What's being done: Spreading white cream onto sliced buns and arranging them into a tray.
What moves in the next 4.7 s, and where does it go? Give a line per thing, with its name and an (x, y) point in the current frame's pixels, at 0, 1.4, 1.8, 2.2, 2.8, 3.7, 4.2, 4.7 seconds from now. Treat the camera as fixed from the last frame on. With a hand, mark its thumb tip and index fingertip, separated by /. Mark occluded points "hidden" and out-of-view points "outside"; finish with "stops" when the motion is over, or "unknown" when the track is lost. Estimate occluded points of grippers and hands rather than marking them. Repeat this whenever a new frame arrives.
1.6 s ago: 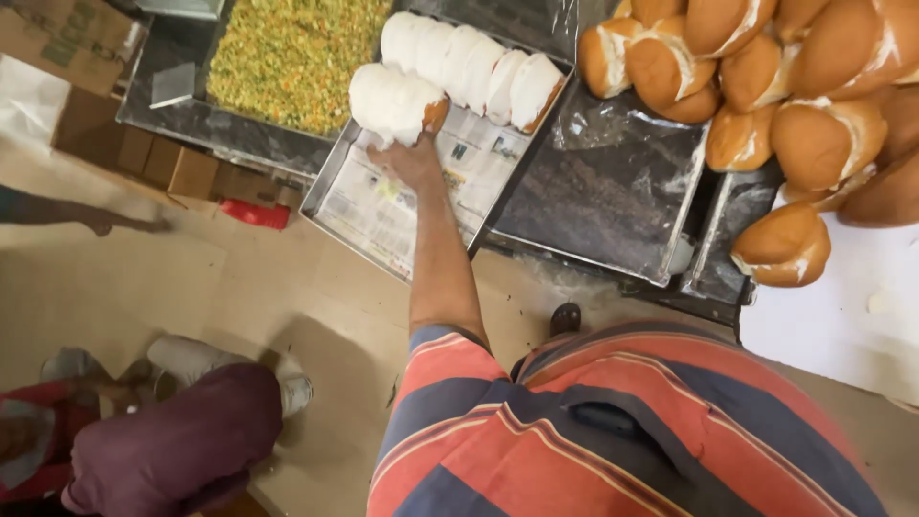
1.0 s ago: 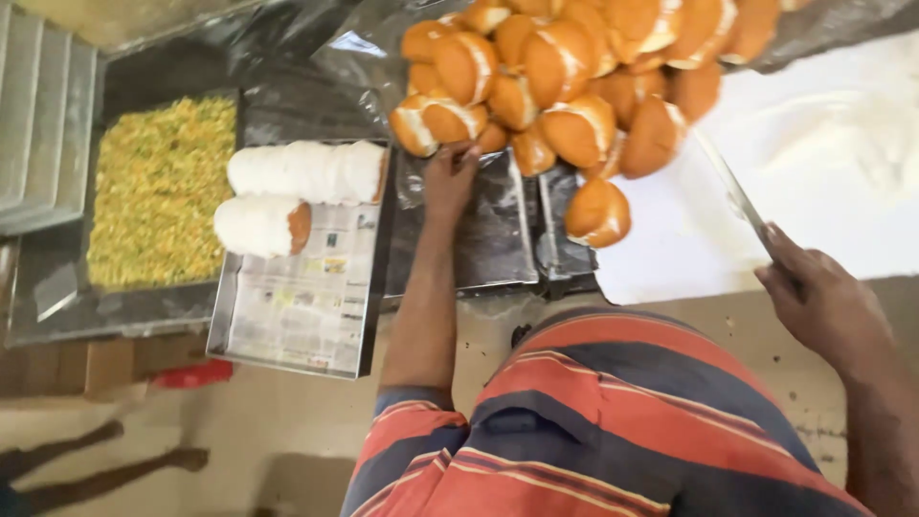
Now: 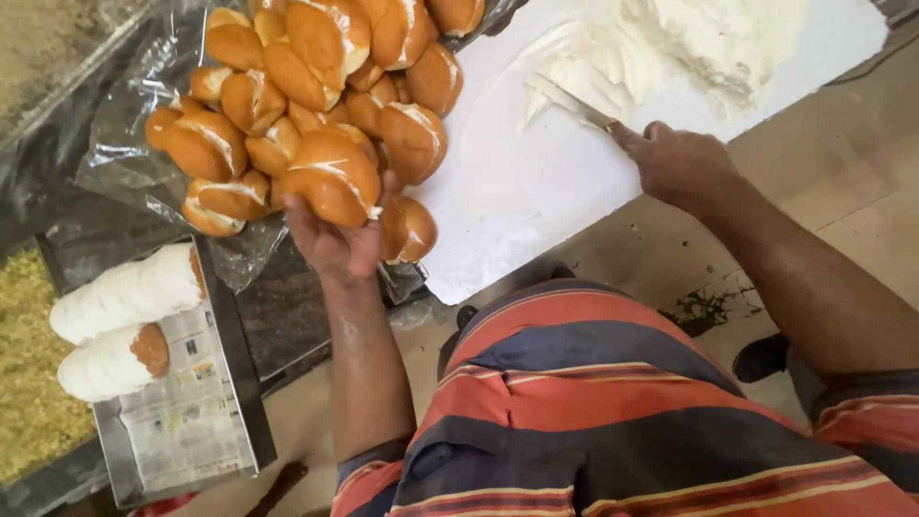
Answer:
blue-handled palette knife: (596, 118) (528, 194) (508, 208) (507, 175) (521, 173) (508, 149) (516, 123) (455, 149)
sliced cream bun: (332, 178) (381, 235) (362, 202) (366, 190) (369, 161) (351, 179) (402, 192) (426, 200)
left hand: (299, 194)/(316, 151) (371, 184)/(399, 166) (345, 158)/(379, 145) (349, 145)/(400, 133) (344, 137)/(381, 118) (373, 181)/(378, 136) (453, 206)/(406, 151) (478, 198)/(386, 140)
right hand: (647, 153)/(614, 121) (577, 226)/(554, 210) (558, 241)/(528, 227) (563, 206)/(539, 182) (565, 215)/(535, 180) (547, 219)/(528, 154) (540, 189)/(524, 125) (494, 233)/(469, 160)

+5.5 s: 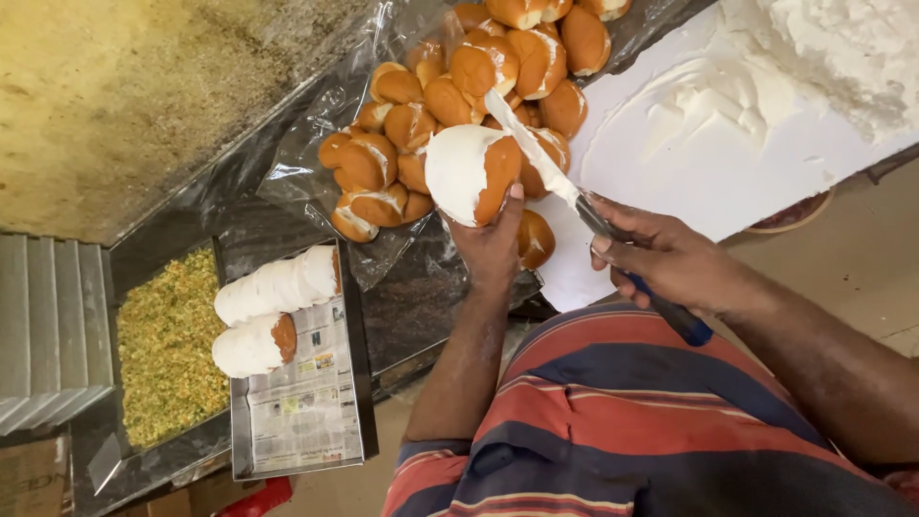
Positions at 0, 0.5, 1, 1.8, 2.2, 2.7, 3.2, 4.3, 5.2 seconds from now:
blue-handled palette knife: (572, 197) (519, 251) (548, 130) (557, 171) (595, 150) (502, 183) (461, 316) (619, 168) (695, 175)
sliced cream bun: (472, 174) (477, 158) (519, 185) (494, 170) (437, 190) (425, 229) (374, 257) (271, 331) (272, 318)
left hand: (516, 191)/(459, 166) (504, 177)/(451, 163) (471, 185)/(518, 170) (472, 183)/(491, 158) (468, 212)/(458, 167) (512, 238)/(433, 179) (447, 242)/(396, 233) (315, 314)/(261, 376) (469, 166)/(436, 169)
right hand: (598, 246)/(584, 198) (572, 289)/(544, 242) (569, 198)/(565, 136) (612, 228)/(577, 183) (617, 213)/(605, 157) (533, 252)/(514, 187) (540, 339)/(512, 313) (652, 221)/(647, 174) (708, 226)/(716, 183)

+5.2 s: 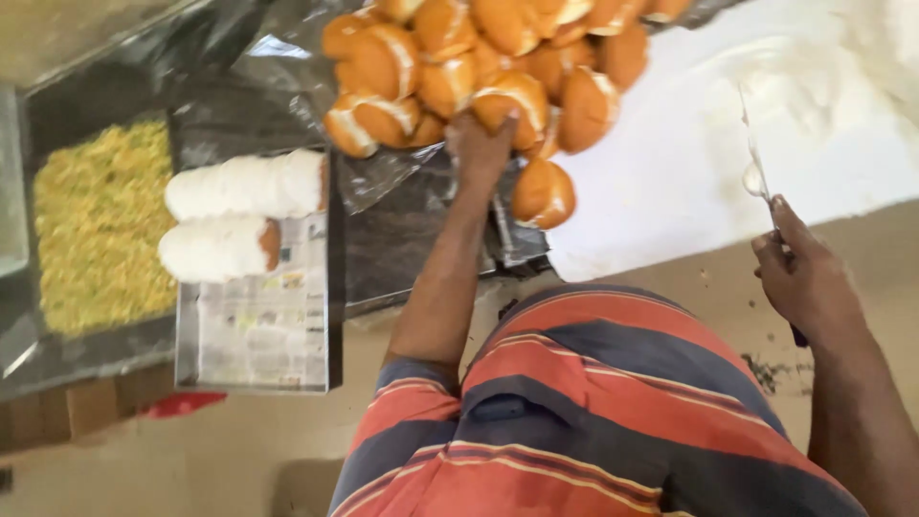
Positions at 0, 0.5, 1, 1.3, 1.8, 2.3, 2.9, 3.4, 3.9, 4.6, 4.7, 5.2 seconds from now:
blue-handled palette knife: (764, 187) (823, 171) (718, 223) (671, 202) (684, 178) (642, 233) (637, 170) (643, 180) (645, 159) (642, 135) (658, 115) (606, 138)
sliced cream bun: (510, 109) (575, 93) (578, 145) (608, 178) (631, 159) (634, 121) (602, 120) (590, 108) (603, 101) (589, 131) (592, 139) (597, 147)
left hand: (515, 112)/(476, 107) (479, 103)/(486, 77) (529, 115)/(560, 117) (558, 130)/(591, 138) (556, 114)/(583, 127) (555, 87)/(578, 93) (535, 98)/(572, 99) (521, 83)/(542, 83) (532, 119)/(556, 98) (581, 174)/(568, 129) (586, 184)/(570, 136) (604, 196)/(525, 117)
right hand: (760, 244)/(781, 201) (832, 235)/(835, 193) (736, 269)/(726, 227) (697, 263)/(689, 209) (731, 238)/(707, 193) (697, 268)/(673, 237) (666, 228)/(656, 190) (706, 230)/(681, 202) (654, 229)/(660, 172) (671, 216)/(660, 153) (677, 201)/(678, 139) (619, 232)/(616, 157)

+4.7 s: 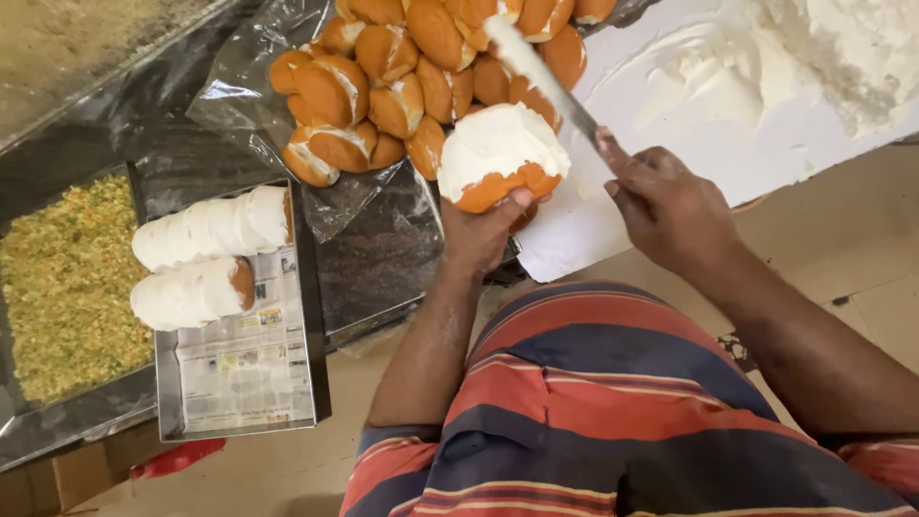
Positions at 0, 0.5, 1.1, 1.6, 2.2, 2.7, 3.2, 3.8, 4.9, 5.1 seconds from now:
blue-handled palette knife: (579, 118) (533, 147) (563, 137) (546, 187) (526, 153) (531, 159) (563, 163) (507, 165) (612, 147) (607, 147)
sliced cream bun: (500, 158) (501, 168) (479, 169) (457, 157) (454, 135) (467, 137) (446, 149) (483, 179) (257, 273) (260, 266)
left hand: (526, 192)/(506, 148) (544, 201)/(456, 138) (437, 159)/(467, 140) (417, 152)/(447, 136) (432, 150)/(455, 130) (435, 167)/(456, 134) (460, 190)/(444, 138) (529, 212)/(431, 145) (282, 274)/(251, 294) (286, 267)/(243, 306)
right hand: (613, 194)/(600, 137) (561, 234)/(546, 163) (591, 212)/(564, 159) (590, 219)/(579, 201) (574, 210)/(549, 169) (566, 209)/(546, 179) (587, 214)/(573, 162) (532, 247)/(519, 173) (634, 204)/(635, 155) (631, 205)/(633, 156)

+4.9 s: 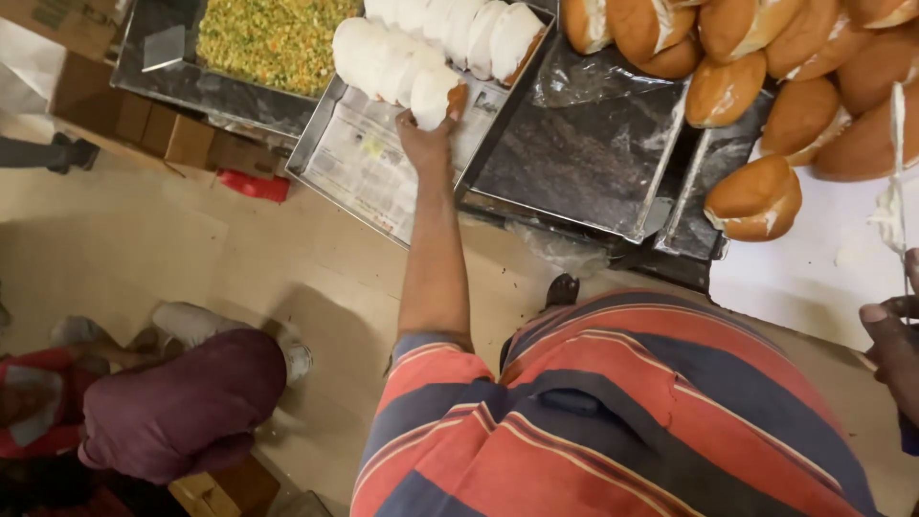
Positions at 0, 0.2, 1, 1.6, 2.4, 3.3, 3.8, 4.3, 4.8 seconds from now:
blue-handled palette knife: (903, 244) (898, 240) outside outside (909, 329) (890, 285) outside (905, 317) (896, 172)
sliced cream bun: (438, 96) (444, 92) (457, 96) stops
sliced cream bun: (866, 144) (866, 144) (866, 144) (851, 123) (827, 206) (799, 188) (783, 139) (787, 150) (812, 178)
left hand: (455, 113)/(416, 110) (462, 110)/(402, 116) (608, 120)/(589, 101) (835, 163)/(821, 105) (831, 155)/(847, 166) (817, 135)/(820, 160) (771, 85)/(788, 90) (774, 104)/(787, 112) (805, 128)/(833, 147)
right hand: (867, 314)/(917, 270) (863, 313)/(915, 269) (890, 334)/outside outside (886, 396)/outside (884, 362)/(906, 308) outside (901, 360)/(904, 326) (849, 255)/(902, 201)

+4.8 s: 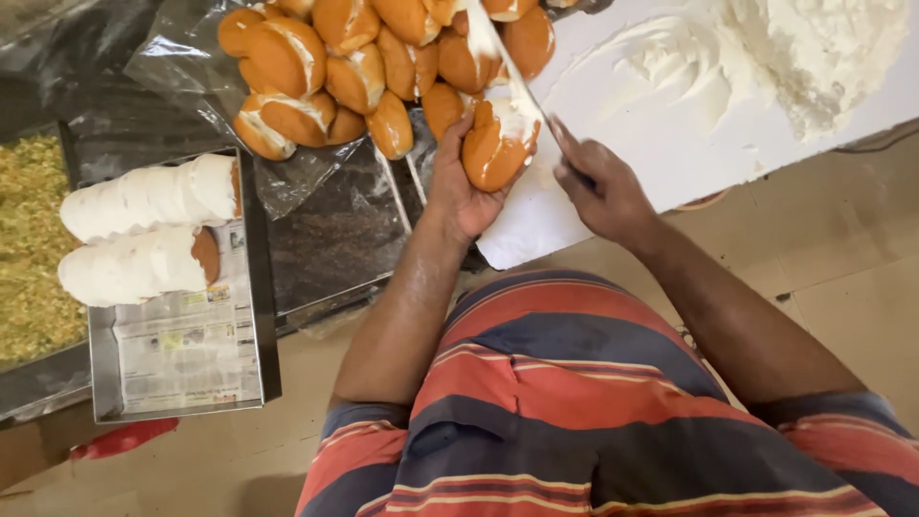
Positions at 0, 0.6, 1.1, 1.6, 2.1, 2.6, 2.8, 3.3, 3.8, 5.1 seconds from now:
blue-handled palette knife: (537, 108) (579, 162) (560, 135) (575, 157) (585, 132) (507, 124) (479, 166) (549, 105) (557, 145) (525, 161)
sliced cream bun: (497, 144) (484, 119) (486, 96) (473, 112) (473, 125) (492, 133) (483, 120) (479, 151) (450, 135) (434, 148)
left hand: (465, 115)/(500, 111) (448, 94)/(471, 92) (449, 106)/(475, 84) (484, 143)/(478, 105) (505, 171)/(446, 101) (531, 176)/(456, 95) (520, 157)/(439, 98) (434, 130)/(479, 126) (409, 125)/(450, 119) (465, 185)/(403, 119)
right hand: (561, 175)/(555, 123) (627, 203)/(600, 175) (584, 200)/(575, 151) (603, 227)/(590, 163) (599, 196)/(589, 141) (548, 219)/(535, 147) (545, 243)/(508, 178) (569, 169)/(558, 109) (588, 202)/(578, 166) (549, 206)/(532, 156)

